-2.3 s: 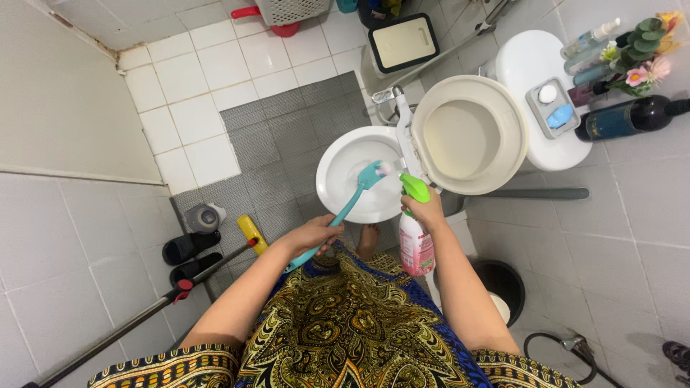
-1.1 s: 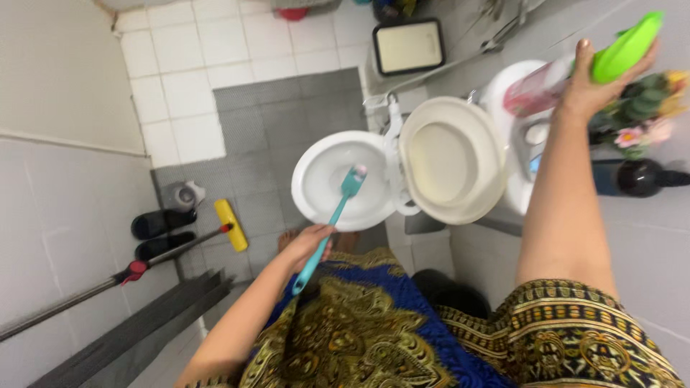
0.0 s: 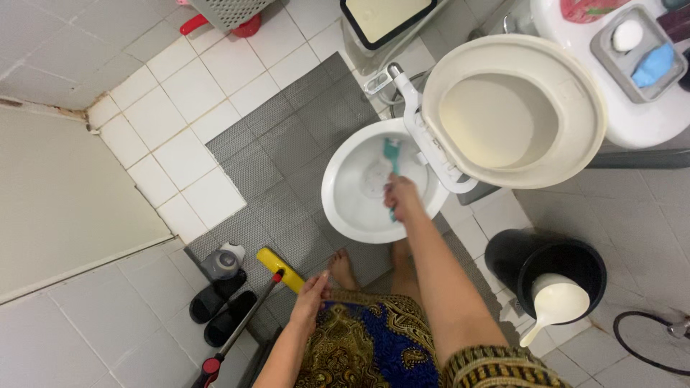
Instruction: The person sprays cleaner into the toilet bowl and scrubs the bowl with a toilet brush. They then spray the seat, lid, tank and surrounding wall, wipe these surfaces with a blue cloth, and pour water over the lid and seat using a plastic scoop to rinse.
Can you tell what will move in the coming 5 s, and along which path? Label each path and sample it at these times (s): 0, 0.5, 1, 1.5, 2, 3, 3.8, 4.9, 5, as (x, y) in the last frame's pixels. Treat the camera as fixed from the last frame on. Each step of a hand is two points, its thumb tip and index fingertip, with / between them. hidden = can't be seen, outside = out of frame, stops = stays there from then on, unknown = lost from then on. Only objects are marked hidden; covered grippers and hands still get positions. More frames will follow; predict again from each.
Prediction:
teal toilet brush: (394, 172) (377, 181) (361, 209) (363, 252) (381, 264) (384, 227) (445, 194) (379, 254) (382, 257)
left hand: (326, 275)/(330, 281) (325, 269)/(330, 268) (324, 267)/(329, 266) (323, 273)/(328, 270) (327, 287)/(331, 279) (394, 299)/(393, 290) (373, 290)/(373, 281) (362, 285)/(364, 277) (363, 283)/(365, 275)
right hand: (390, 178)/(388, 181) (377, 198)/(378, 197) (364, 232)/(367, 224) (364, 268)/(363, 257) (391, 276)/(385, 259) (395, 236)/(394, 229) (465, 197)/(466, 195) (388, 263)/(387, 260) (390, 264)/(386, 263)

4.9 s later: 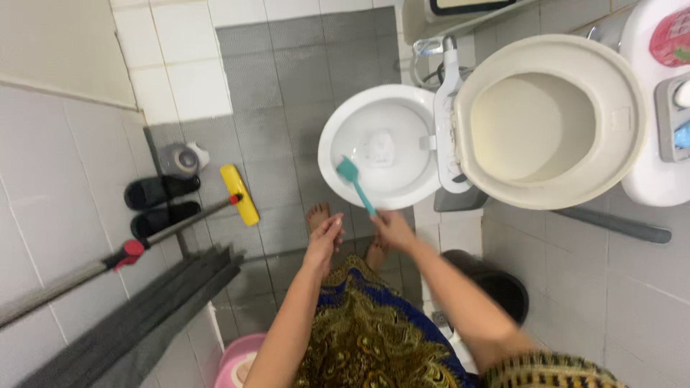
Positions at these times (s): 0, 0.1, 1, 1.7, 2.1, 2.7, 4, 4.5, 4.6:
teal toilet brush: (367, 205) (368, 209) (369, 194) (460, 157) (454, 183) (476, 277) (437, 242) (407, 283) (398, 277)
cream toilet seat ring: (548, 122) (548, 122) (548, 122) (548, 122) (548, 122) (565, 160) (396, 162) stops
left hand: (339, 222)/(343, 218) (340, 221)/(344, 217) (322, 192)/(326, 190) (323, 189)/(327, 186) (383, 203)/(388, 197) (618, 208)/(579, 174) (331, 194)/(324, 190) (372, 277)/(366, 264) (374, 273)/(369, 260)
right hand: (371, 217)/(371, 215) (372, 219)/(368, 218) (369, 210)/(369, 205) (453, 189)/(462, 179) (450, 213)/(457, 201) (476, 306)/(483, 291) (436, 277)/(443, 261) (404, 301)/(404, 288) (395, 292)/(393, 281)

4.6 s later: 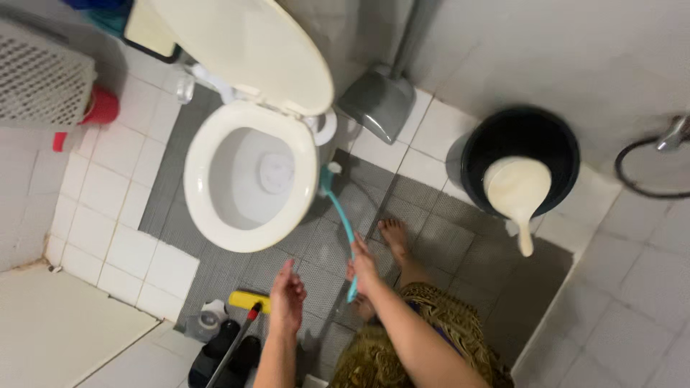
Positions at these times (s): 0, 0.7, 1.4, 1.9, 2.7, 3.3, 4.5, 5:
teal toilet brush: (348, 228) (326, 171) (320, 217) (312, 222) (314, 148) (260, 118) (187, 98) (175, 104)
left hand: (286, 264)/(291, 255) (300, 251)/(302, 248) (294, 247)/(299, 246) (286, 259)/(293, 257) (246, 325)/(259, 312) (225, 271)/(236, 259) (131, 250)/(153, 241) (126, 244)/(148, 236)
right hand: (355, 242)/(354, 234) (327, 176)/(329, 168) (320, 223)/(325, 212) (310, 225)/(313, 220) (344, 170)/(331, 152) (279, 134)/(268, 115) (209, 116)/(190, 98) (198, 134)/(187, 112)

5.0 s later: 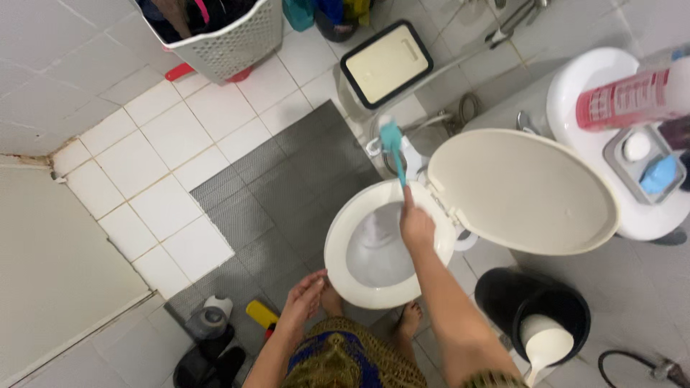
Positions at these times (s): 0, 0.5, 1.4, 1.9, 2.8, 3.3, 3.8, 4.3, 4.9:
teal toilet brush: (401, 175) (393, 171) (424, 188) (442, 243) (514, 336) (482, 259) (472, 267) (459, 260) (395, 284)
cream toilet lid: (523, 192) (523, 192) (523, 192) (523, 192) (504, 211) (403, 245) (382, 249) (377, 242) (383, 238)
left hand: (322, 278)/(327, 273) (321, 273)/(326, 265) (332, 266)/(336, 260) (361, 261)/(363, 252) (594, 246)/(579, 235) (387, 314)/(371, 301) (356, 316)/(349, 309) (349, 308)/(345, 306) (345, 304)/(345, 294)
right hand: (403, 208)/(407, 187) (397, 208)/(401, 186) (417, 222)/(428, 203) (441, 280)/(449, 258) (515, 371)/(522, 351) (494, 282)/(492, 259) (476, 284)/(477, 263) (461, 276)/(468, 259) (423, 324)/(420, 298)

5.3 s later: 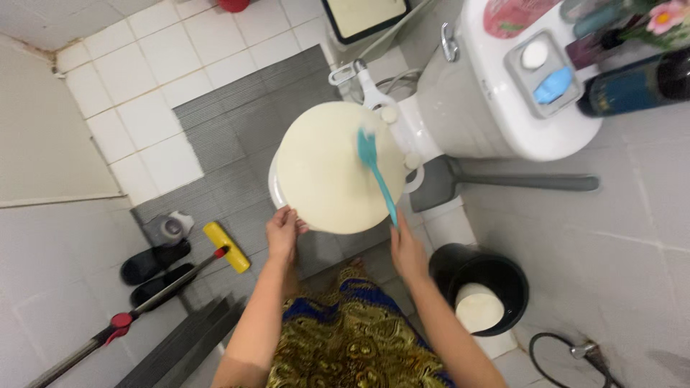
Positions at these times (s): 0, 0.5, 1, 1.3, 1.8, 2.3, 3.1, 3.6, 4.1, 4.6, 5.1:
teal toilet brush: (386, 196) (421, 140) (422, 139) (424, 151) (444, 172) (432, 147) (433, 223) (435, 225) (416, 254) (430, 277) (390, 264)
cream toilet lid: (341, 167) (347, 166) (351, 162) (351, 167) (346, 172) (351, 175) (350, 167) (352, 164) (360, 161) (452, 117) (457, 124)
left hand: (293, 211)/(293, 205) (302, 210)/(304, 205) (309, 208)/(311, 205) (312, 206)/(316, 202) (300, 215)/(303, 213) (306, 219)/(308, 215) (313, 214)/(315, 210) (317, 215)/(318, 211) (338, 207)/(339, 205) (487, 151)/(483, 135) (392, 253)/(388, 266)
right hand: (395, 228)/(402, 208) (421, 165)/(426, 149) (424, 162)/(429, 147) (429, 178)/(433, 161) (447, 196)/(449, 178) (429, 163)/(433, 145) (429, 247)/(438, 230) (428, 244)/(439, 230) (416, 266)/(427, 249) (434, 291)/(437, 272) (396, 261)/(399, 241)

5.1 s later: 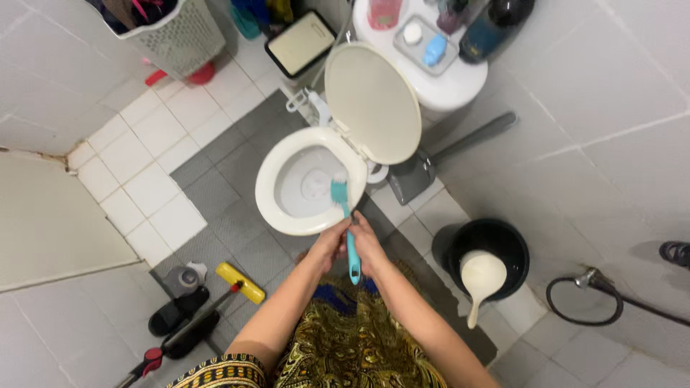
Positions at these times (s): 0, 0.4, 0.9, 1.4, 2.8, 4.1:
teal toilet brush: (349, 232) (308, 212) (256, 179) (268, 175) (307, 216) (341, 181)
cream plastic water scoop: (482, 276) (482, 276) (482, 276) (482, 276) (482, 276) (472, 265)
left hand: (347, 220)/(347, 233) (310, 207)/(315, 211) (257, 176)/(264, 180) (271, 167)/(276, 175) (306, 222)/(306, 224) (339, 192)/(346, 205)
right hand: (351, 226)/(355, 212) (310, 209)/(320, 198) (290, 193)/(300, 188) (318, 186)/(321, 187) (606, 326)/(643, 335) (477, 272)/(491, 265)

